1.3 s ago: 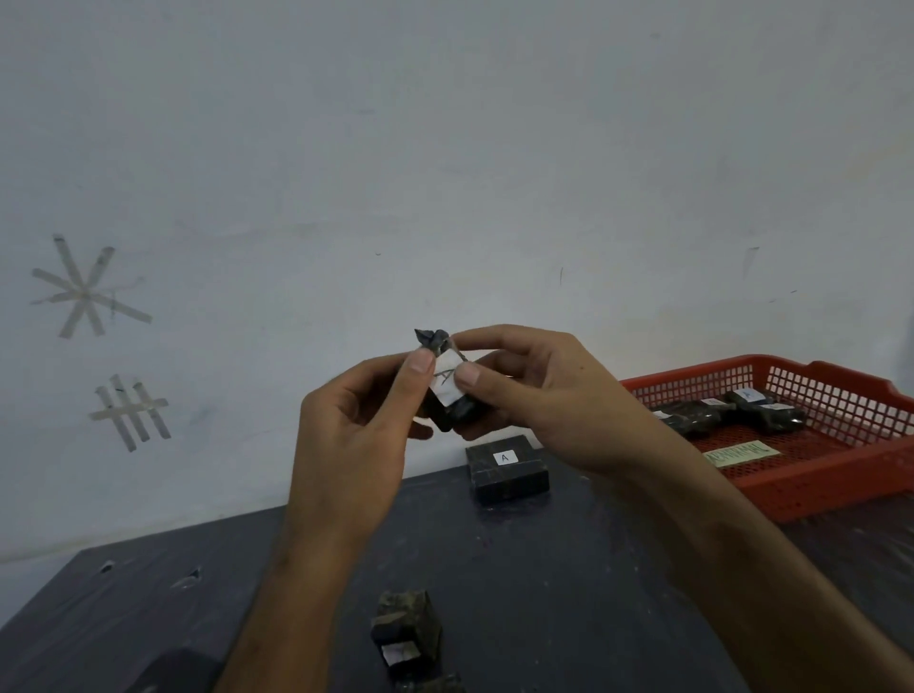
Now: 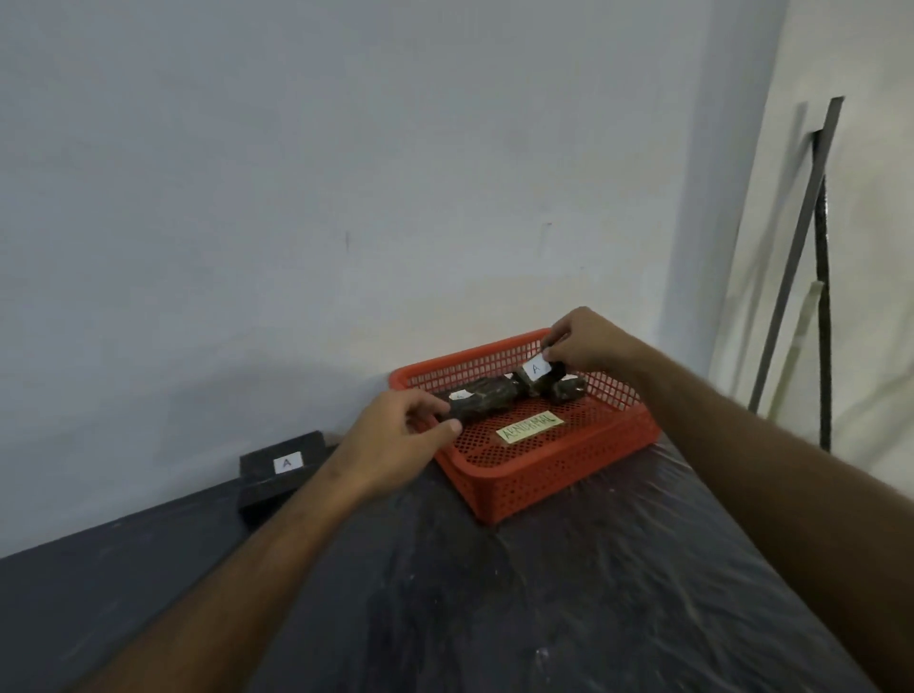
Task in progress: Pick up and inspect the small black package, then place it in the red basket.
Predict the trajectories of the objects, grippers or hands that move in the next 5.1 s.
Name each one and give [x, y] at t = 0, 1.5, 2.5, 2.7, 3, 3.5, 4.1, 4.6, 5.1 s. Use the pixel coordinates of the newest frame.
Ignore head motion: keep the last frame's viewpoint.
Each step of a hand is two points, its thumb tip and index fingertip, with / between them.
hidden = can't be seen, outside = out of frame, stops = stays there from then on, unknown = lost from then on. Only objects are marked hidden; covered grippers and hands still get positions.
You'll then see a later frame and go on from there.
small black package with white label: [540, 372] [525, 402] stops
left hand: [458, 420]/[451, 408] outside outside outside outside outside outside outside outside
right hand: [552, 356]/[546, 355] outside outside outside outside outside outside [6, 390]/[0, 384] [12, 359]/[7, 382]

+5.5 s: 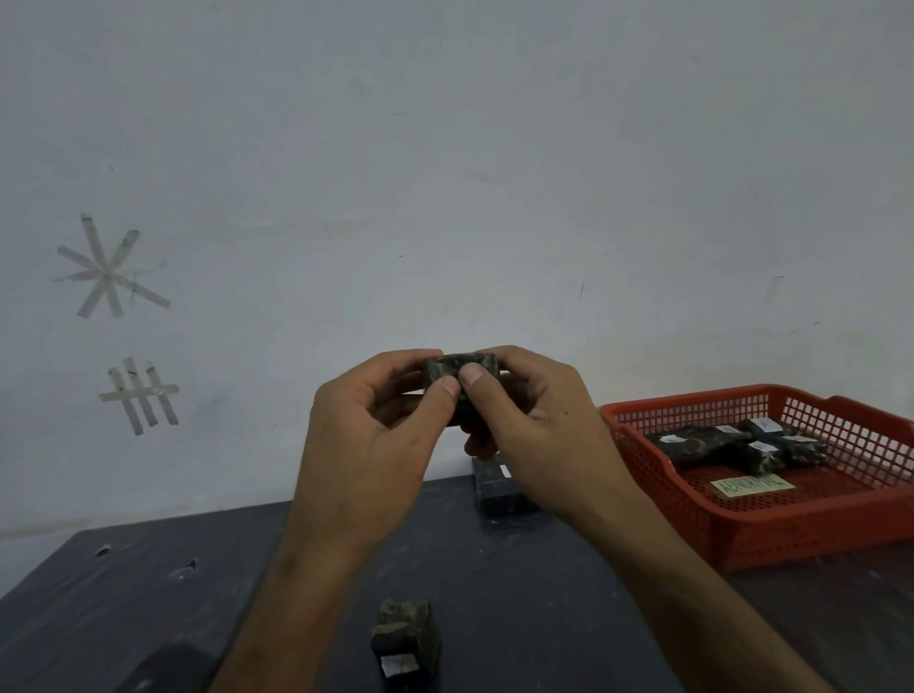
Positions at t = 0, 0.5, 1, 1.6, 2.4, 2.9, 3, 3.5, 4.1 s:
small black package with white label: [461, 386] [454, 383] [455, 386] [445, 387] [458, 384] [468, 389] [485, 387] [678, 385] [744, 460]
left hand: [443, 387]/[453, 362] [435, 363]/[455, 362] [438, 377]/[447, 346] [437, 401]/[432, 338] [459, 410]/[448, 336] [458, 394]/[447, 360] [473, 391]/[459, 360] [634, 380]/[660, 390] [714, 496]/[688, 465]
right hand: [471, 370]/[454, 377] [463, 376]/[431, 363] [464, 377]/[439, 352] [462, 390]/[452, 351] [481, 364]/[450, 402] [519, 322]/[464, 374] [517, 334]/[487, 393] [671, 372]/[659, 385] [733, 454]/[733, 444]

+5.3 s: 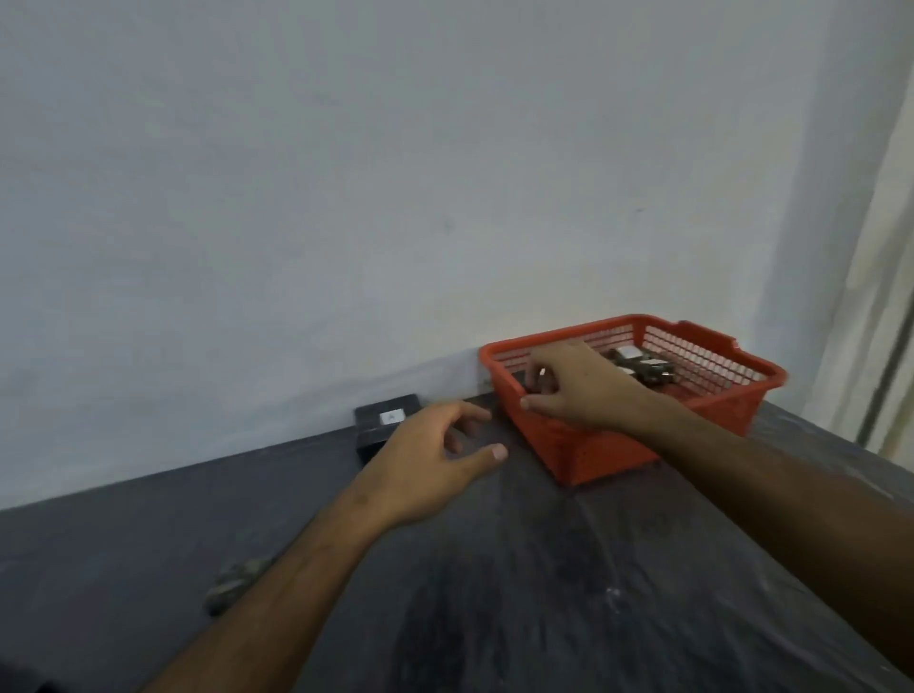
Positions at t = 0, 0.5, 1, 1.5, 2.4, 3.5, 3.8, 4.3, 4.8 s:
small black package with white label: [236, 586] [247, 592] [247, 407] [207, 389] [197, 346] [209, 349] [229, 351] [225, 348] [243, 352]
left hand: [503, 445]/[493, 413] [235, 562]/[231, 538] [222, 409]/[246, 402] [200, 369]/[209, 331] [208, 380]/[199, 315] [193, 387]/[187, 293] [220, 358]/[216, 322] [215, 382]/[199, 315] [226, 361]/[238, 327]
right hand: [526, 401]/[536, 389] [250, 609]/[273, 538] [246, 405]/[256, 401] [217, 393]/[225, 374] [220, 356]/[208, 337] [234, 330]/[228, 338] [260, 337]/[247, 345] [245, 323]/[231, 334] [267, 336]/[250, 341]

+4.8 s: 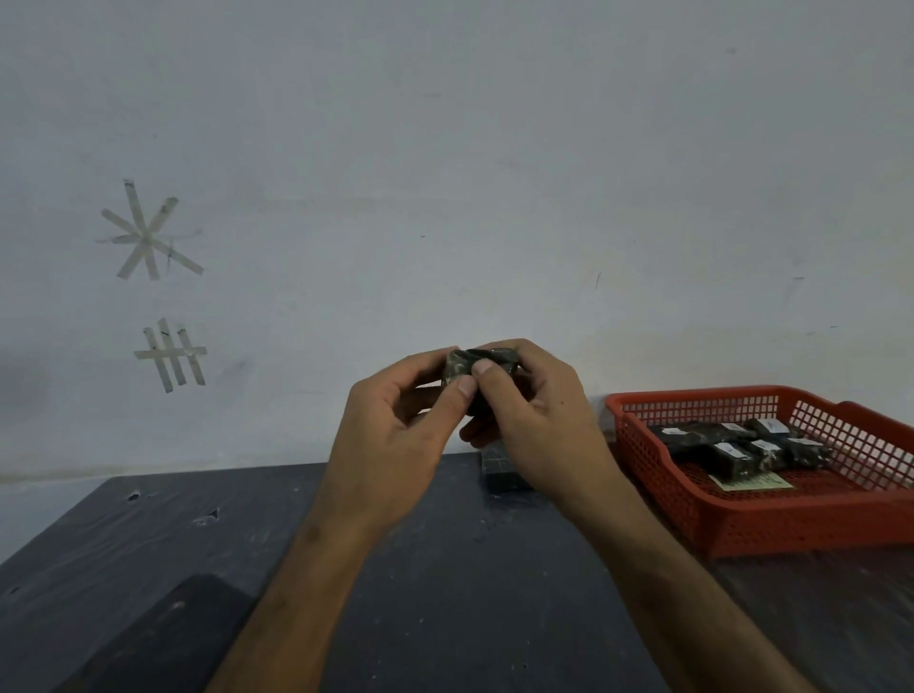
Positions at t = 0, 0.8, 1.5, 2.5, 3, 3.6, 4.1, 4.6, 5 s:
small black package with white label: [481, 376] [466, 371] [467, 375] [476, 390] [585, 386] [697, 464] stops
left hand: [463, 381]/[476, 354] [451, 371]/[451, 347] [455, 417]/[446, 337] [459, 397]/[447, 337] [567, 368]/[572, 351] [727, 517]/[709, 482] [732, 516]/[712, 482] [646, 543]/[627, 493] [246, 651]/[251, 602]
right hand: [485, 363]/[468, 366] [475, 373]/[457, 356] [481, 360]/[472, 337] [497, 353]/[462, 386] [588, 386]/[595, 349] [703, 460]/[713, 466] [687, 460]/[709, 456] [587, 456]/[607, 461] [292, 576]/[318, 543]

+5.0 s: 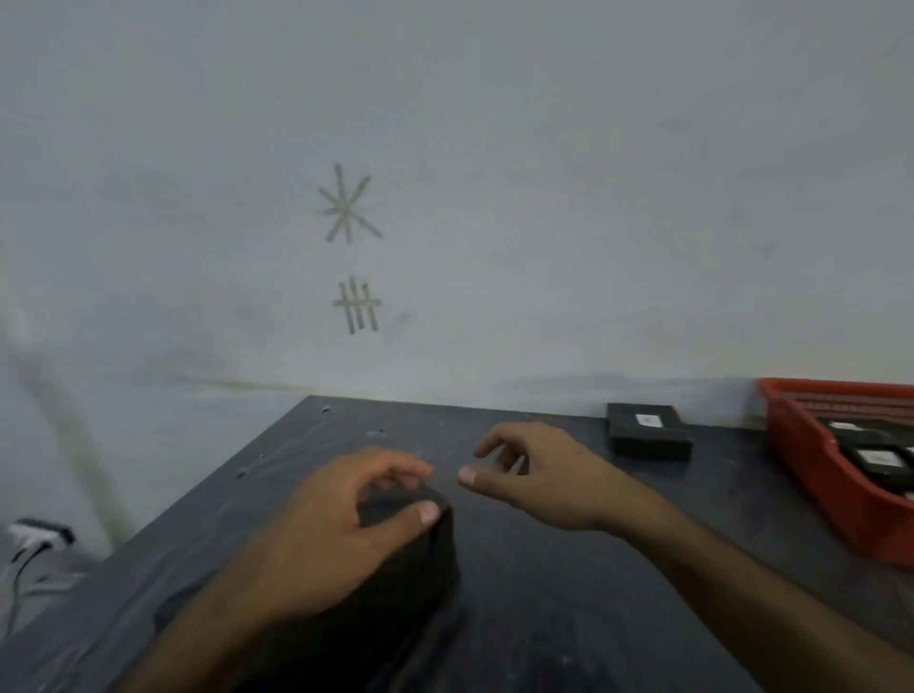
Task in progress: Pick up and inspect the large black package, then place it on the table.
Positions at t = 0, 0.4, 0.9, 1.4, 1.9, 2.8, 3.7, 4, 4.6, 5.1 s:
large black package: [336, 593] [304, 599] [416, 465] [557, 321] [550, 336] [559, 323] [552, 344] [556, 328] [551, 339] [547, 342]
left hand: [435, 506]/[436, 476] [366, 625]/[346, 487] [456, 500]/[456, 390] [551, 335]/[454, 254] [526, 337]/[493, 309] [528, 369]/[482, 253] [504, 343]/[490, 314] [510, 364]/[471, 263] [472, 319]/[492, 315] [480, 320]/[482, 304]
right hand: [461, 468]/[474, 454] [374, 512]/[387, 489] [490, 413]/[487, 397] [627, 311]/[643, 284] [608, 333]/[615, 306] [650, 305]/[614, 318] [607, 349]/[613, 330] [683, 284]/[635, 300] [646, 316]/[619, 309] [637, 328]/[625, 316]

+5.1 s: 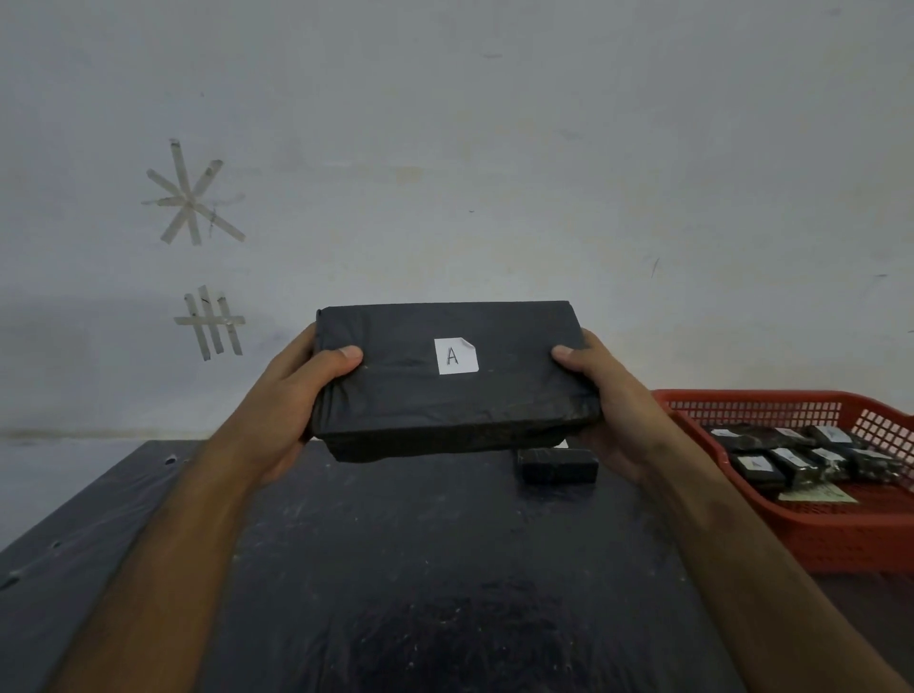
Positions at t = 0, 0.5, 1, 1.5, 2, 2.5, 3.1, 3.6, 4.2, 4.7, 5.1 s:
large black package: [454, 377] [466, 392] [462, 394] [476, 392] [445, 367] [463, 377] [465, 382] [487, 356] [444, 381] [463, 399] [455, 397]
left hand: [368, 348]/[372, 324] [392, 352]/[404, 318] [381, 369]/[384, 337] [403, 373]/[390, 337] [404, 348]/[350, 322] [409, 350]/[441, 329] [440, 382]/[433, 338] [458, 414]/[445, 307] [443, 381]/[432, 354] [486, 415]/[445, 324] [440, 374]/[439, 348]
right hand: [553, 350]/[538, 336] [574, 320]/[555, 308] [538, 353]/[532, 323] [538, 347]/[560, 319] [513, 358]/[524, 318] [501, 352]/[507, 306] [502, 353]/[492, 318] [567, 304]/[490, 322] [493, 381]/[485, 337] [504, 345]/[493, 331] [474, 371]/[492, 330]

